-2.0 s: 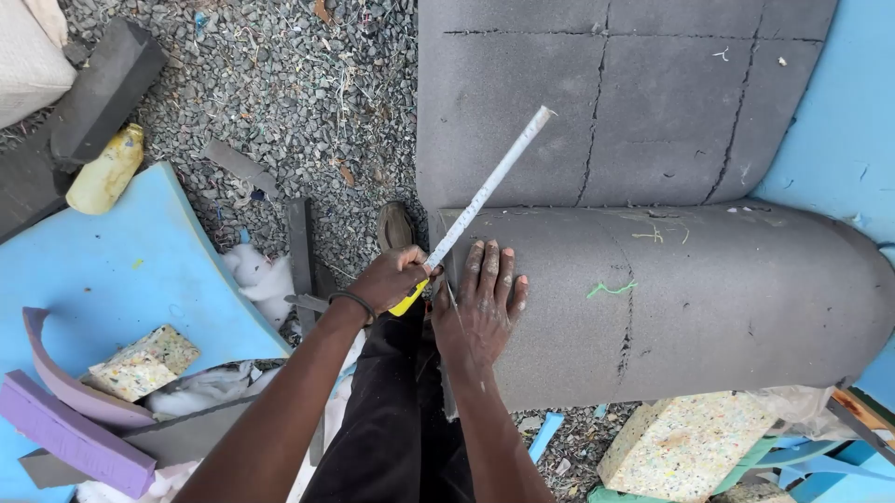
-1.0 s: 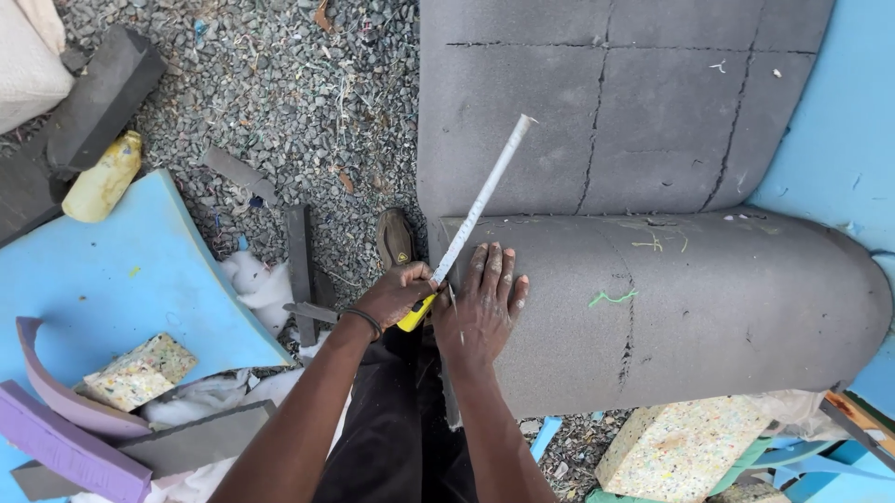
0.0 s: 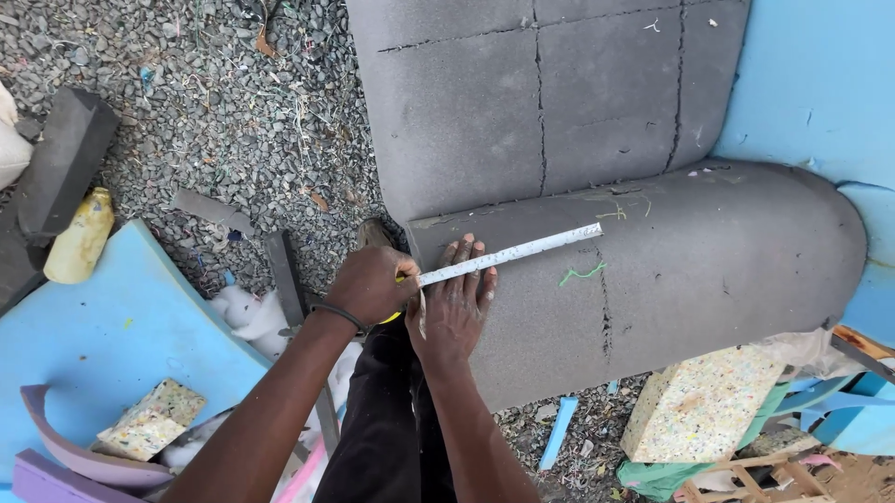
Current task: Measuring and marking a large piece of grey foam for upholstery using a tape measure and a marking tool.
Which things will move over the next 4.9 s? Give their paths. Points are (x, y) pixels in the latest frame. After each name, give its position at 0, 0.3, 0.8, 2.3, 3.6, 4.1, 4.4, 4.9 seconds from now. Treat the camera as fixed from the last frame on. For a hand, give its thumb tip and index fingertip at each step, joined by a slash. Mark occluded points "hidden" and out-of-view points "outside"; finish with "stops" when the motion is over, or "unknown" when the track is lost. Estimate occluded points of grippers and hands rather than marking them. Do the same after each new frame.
yellow tape measure: (399, 291) (405, 281) (403, 283) (394, 279) (386, 291) (411, 335) (395, 325) (421, 322)
thin metal hacksaw blade: (422, 313) (424, 313) (418, 317) (455, 386) (503, 387) (472, 354) (483, 350) (431, 280)
left hand: (417, 273)/(402, 293) (411, 276)/(396, 291) (411, 273)/(398, 294) (412, 279)/(407, 273) (405, 274)/(406, 284) (418, 298)/(422, 308) (397, 290)/(406, 295) (418, 289)/(423, 288)
right hand: (411, 302)/(452, 249) (412, 302)/(451, 250) (410, 305)/(450, 248) (428, 322)/(429, 291) (553, 470)/(543, 436) (488, 376)/(473, 356) (496, 363)/(500, 358) (432, 276)/(424, 274)

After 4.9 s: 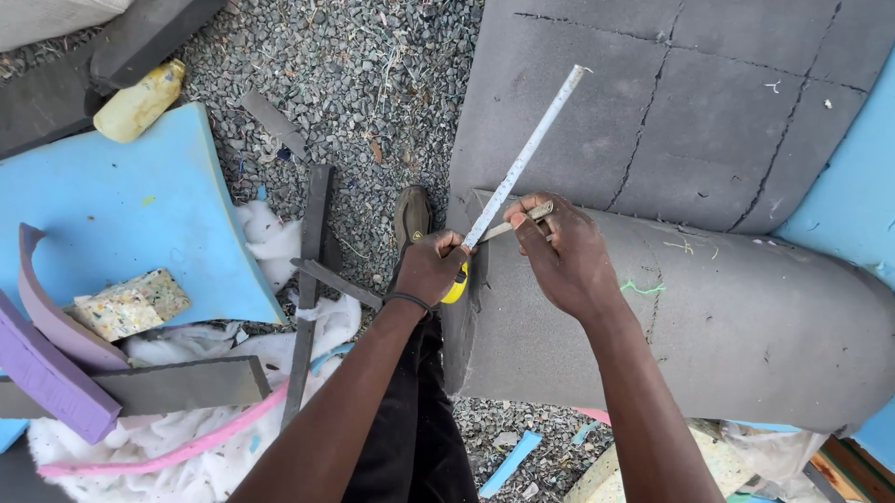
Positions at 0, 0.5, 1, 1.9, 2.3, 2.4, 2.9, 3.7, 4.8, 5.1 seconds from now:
yellow tape measure: (454, 284) (442, 260) (438, 240) (458, 235) (454, 232) (454, 230) (441, 237) (443, 265) (453, 242) (456, 242)
thin metal hacksaw blade: (515, 222) (514, 210) (503, 218) (514, 203) (502, 201) (502, 205) (489, 207) (486, 207) (493, 200) (497, 210)
left hand: (464, 249)/(468, 252) (463, 227)/(469, 228) (476, 227)/(474, 234) (486, 208)/(469, 212) (489, 216)/(470, 204) (488, 214)/(469, 196) (469, 229)/(472, 225) (466, 254)/(469, 240) (486, 220)/(474, 210) (480, 207)/(480, 227)
right hand: (520, 217)/(507, 216) (547, 197)/(540, 182) (572, 232)/(564, 219) (511, 220)/(504, 218) (515, 224)/(508, 222) (530, 229)/(525, 229) (517, 231)/(515, 233) (514, 229)/(511, 230) (517, 186)/(522, 183) (516, 189)/(548, 190)

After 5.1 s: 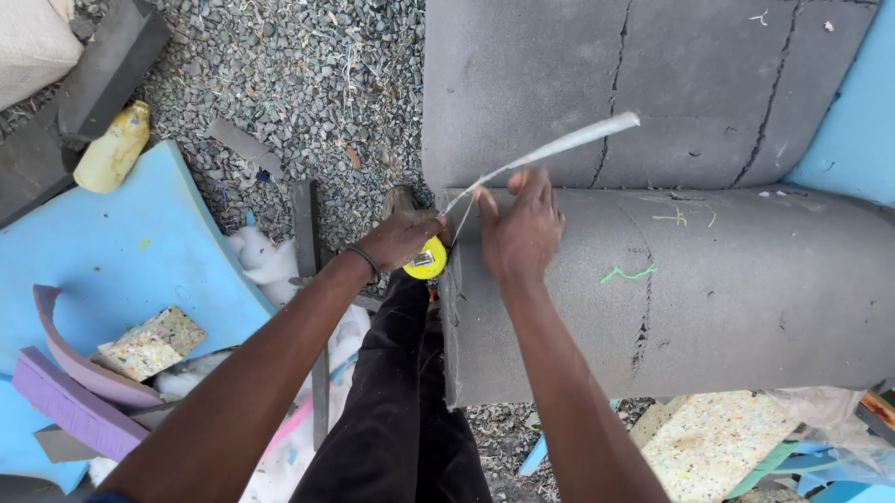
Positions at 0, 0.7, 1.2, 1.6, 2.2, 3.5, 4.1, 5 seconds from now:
yellow tape measure: (425, 257) (505, 161) (742, 232) (662, 252) (693, 268) (673, 242) stops
thin metal hacksaw blade: (463, 217) (456, 231) (448, 229) (445, 230) (443, 229) (443, 223) (438, 209) (432, 205)
left hand: (443, 218)/(450, 236) (440, 253)/(445, 254) (460, 253)/(445, 254) (440, 267)/(441, 259) (459, 252)/(442, 260) (453, 257)/(441, 245) (438, 255)/(441, 242) (446, 256)/(441, 243)
right hand: (477, 192)/(512, 189) (583, 102)/(574, 109) (645, 228)/(648, 225) (661, 254)/(662, 245) (693, 271)/(679, 252) (657, 245)/(654, 233) (664, 236)/(653, 229) (660, 239)/(657, 236)

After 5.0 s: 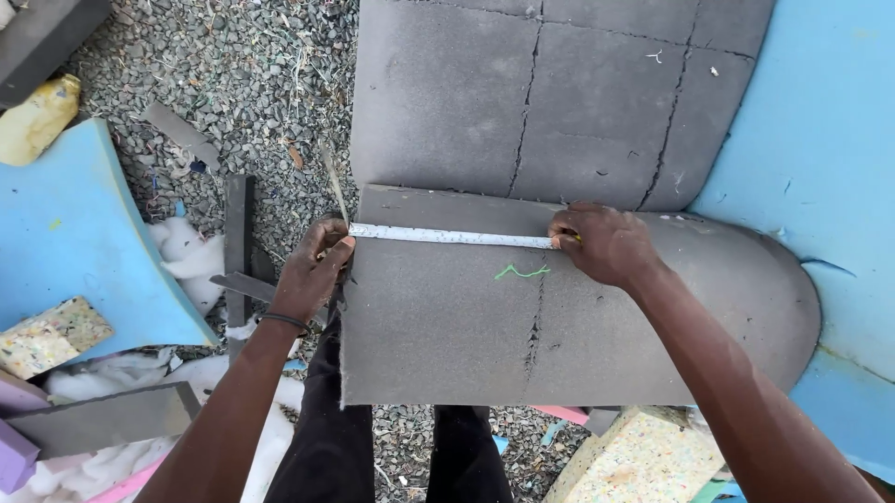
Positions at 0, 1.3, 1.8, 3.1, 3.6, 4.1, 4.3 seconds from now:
yellow tape measure: (568, 239) (557, 241) (560, 241) (598, 240) (573, 241) (562, 240) (560, 236)
thin metal hacksaw blade: (336, 184) (298, 180) (315, 189) (390, 191) (371, 183) (350, 206) (352, 209)
left hand: (345, 237)/(345, 226) (330, 241)/(333, 232) (332, 246)/(336, 231) (357, 276)/(365, 259) (346, 246)/(328, 283) (343, 249)/(314, 282) (343, 252)/(346, 273)
right hand: (556, 240)/(555, 238) (551, 234)/(551, 235) (563, 236)/(556, 248) (579, 234)/(582, 243) (554, 237)/(565, 249) (538, 234)/(557, 248) (548, 234)/(543, 232)

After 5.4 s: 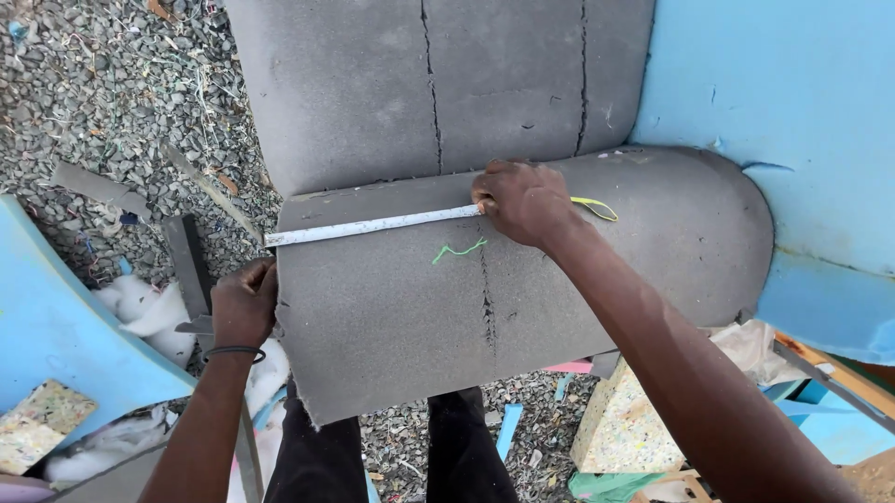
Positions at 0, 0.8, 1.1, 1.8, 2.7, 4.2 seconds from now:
yellow tape measure: (492, 205) (486, 204) (481, 204) (507, 192) (499, 189) (456, 171)
thin metal hacksaw blade: (217, 197) (476, 117) (478, 107) (462, 115) (475, 117) (538, 305)
left hand: (275, 266)/(280, 263) (449, 215)/(453, 224) (449, 218)/(452, 225) (441, 225)/(448, 232) (445, 226)/(449, 229) (447, 248)/(453, 208)
right hand: (484, 202)/(487, 207) (483, 200)/(478, 197) (480, 199)/(478, 196) (507, 208)/(481, 178) (466, 220)/(469, 177) (483, 241)/(474, 231)

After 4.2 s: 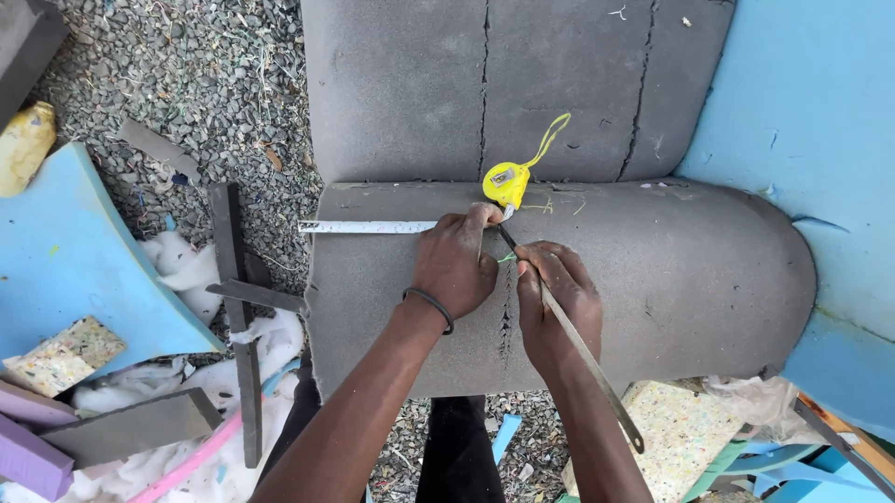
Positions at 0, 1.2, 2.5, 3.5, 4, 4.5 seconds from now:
yellow tape measure: (505, 184) (391, 181) stops
thin metal hacksaw blade: (571, 333) (568, 322) (563, 177) (563, 151) (570, 150) (586, 158)
left hand: (485, 260)/(497, 221) (405, 232)/(395, 227) (421, 228)/(400, 223) stops
right hand: (526, 262)/(518, 250) (522, 253)/(511, 242) (511, 176)/(501, 172) (510, 169)/(503, 170) (515, 166)/(510, 167) (518, 178)/(508, 180)

